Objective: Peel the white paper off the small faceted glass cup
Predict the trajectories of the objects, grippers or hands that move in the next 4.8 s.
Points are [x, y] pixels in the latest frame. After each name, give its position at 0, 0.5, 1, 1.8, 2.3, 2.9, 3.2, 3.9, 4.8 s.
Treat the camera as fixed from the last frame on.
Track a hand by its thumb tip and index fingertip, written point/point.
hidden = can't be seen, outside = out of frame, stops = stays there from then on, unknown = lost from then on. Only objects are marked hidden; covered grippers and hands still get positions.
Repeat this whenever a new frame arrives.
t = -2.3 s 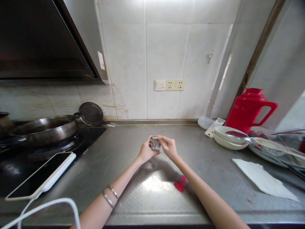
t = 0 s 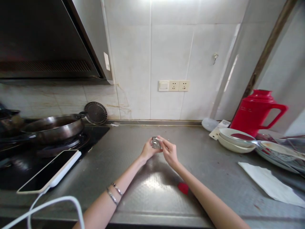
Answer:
left hand: [165, 149]/[159, 139] [165, 153]/[159, 140] [165, 153]/[158, 140] [165, 156]/[160, 140] [163, 147]/[158, 138] [163, 149]/[159, 142] [165, 151]/[161, 144] [165, 149]/[160, 144] [163, 149]/[157, 144]

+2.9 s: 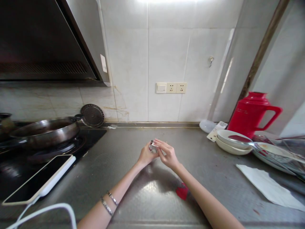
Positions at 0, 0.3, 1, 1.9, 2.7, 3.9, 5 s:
small white paper piece: [154, 145] [157, 143] [155, 143] [156, 144] [157, 140] [156, 138] [153, 143]
left hand: [161, 152]/[157, 145] [163, 155]/[158, 147] [162, 152]/[158, 147] [161, 152]/[154, 147] [161, 147]/[158, 148] [155, 144]/[158, 154] [161, 157]/[155, 142]
right hand: [157, 148]/[152, 145] [160, 143]/[156, 142] [158, 148]/[153, 146] [159, 147]/[153, 145] [161, 143]/[156, 141] [153, 155]/[154, 139] [156, 147]/[151, 143]

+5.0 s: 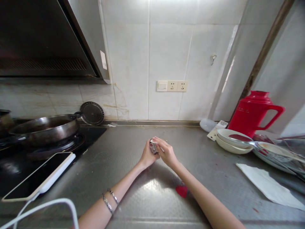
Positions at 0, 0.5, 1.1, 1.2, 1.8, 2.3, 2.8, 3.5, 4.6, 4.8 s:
small white paper piece: [153, 142] [155, 142] [156, 142] [156, 141] [158, 139] [154, 141] [153, 141] [155, 139] [157, 135] [156, 136]
right hand: [157, 145]/[151, 141] [158, 146]/[152, 141] [159, 143]/[153, 141] [158, 143]/[153, 141] [161, 140]/[156, 140] [157, 148]/[151, 143] [157, 150]/[150, 145] [160, 146]/[154, 141] [157, 150]/[154, 135] [153, 154]/[153, 137]

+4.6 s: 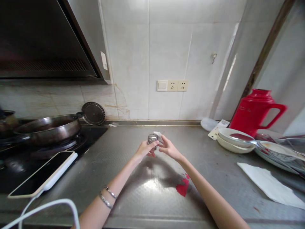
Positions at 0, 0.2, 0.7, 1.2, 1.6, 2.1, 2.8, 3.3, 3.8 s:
small faceted glass cup: [152, 141] [154, 143] [154, 143] [155, 145] [157, 147] [155, 147] [154, 147] [156, 146] [156, 146]
small white paper piece: [157, 134] [157, 135] [158, 134] [157, 136] [158, 138] [155, 139] [154, 140] [156, 140] [158, 139]
left hand: [159, 141]/[158, 145] [160, 143]/[159, 147] [160, 157]/[150, 131] [159, 154]/[153, 134] [160, 156]/[155, 137] [157, 155]/[154, 139] [160, 153]/[154, 138] [163, 154]/[156, 140] [157, 155]/[155, 139]
right hand: [158, 149]/[154, 135] [153, 153]/[154, 136] [154, 149]/[154, 138] [157, 141]/[154, 139] [161, 137]/[159, 144] [158, 142]/[154, 140] [157, 145]/[151, 142] [158, 144]/[153, 142] [160, 139]/[156, 141]

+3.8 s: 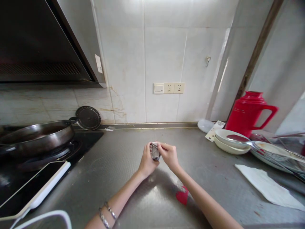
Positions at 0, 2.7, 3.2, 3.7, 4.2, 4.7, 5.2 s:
left hand: [156, 160]/[153, 144] [160, 160]/[156, 146] [161, 160]/[156, 146] [162, 156]/[155, 145] [159, 156]/[155, 147] [160, 158]/[156, 148] [159, 158]/[157, 150]
right hand: [158, 144]/[154, 146] [160, 145]/[156, 144] [160, 145]/[155, 146] [158, 152]/[152, 148] [155, 154]/[149, 151] [158, 148]/[153, 147] [159, 148]/[153, 146]

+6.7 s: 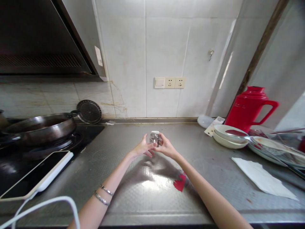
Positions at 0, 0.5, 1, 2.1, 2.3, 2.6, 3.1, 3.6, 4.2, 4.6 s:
small faceted glass cup: [154, 139] [153, 140] [154, 144] [154, 146] [153, 146] [154, 145] [154, 143] [152, 142] [151, 141] [155, 145]
small white paper piece: [155, 132] [154, 133] [156, 135] [153, 139] [152, 141] [153, 139] [159, 135] [158, 136] [153, 139] [156, 138]
left hand: [158, 144]/[147, 134] [158, 152]/[152, 132] [157, 154]/[154, 135] [157, 154]/[154, 138] [158, 154]/[156, 139] [158, 154]/[156, 138] [160, 152]/[154, 139] [159, 150]/[153, 138] [157, 149]/[152, 139] [161, 154]/[156, 140]
right hand: [152, 149]/[153, 134] [150, 147]/[152, 135] [157, 136]/[154, 137] [157, 143]/[151, 141] [157, 144]/[150, 142] [158, 142]/[152, 140] [163, 136]/[158, 137] [160, 138]/[156, 137] [156, 145]/[150, 141] [159, 140]/[153, 139]

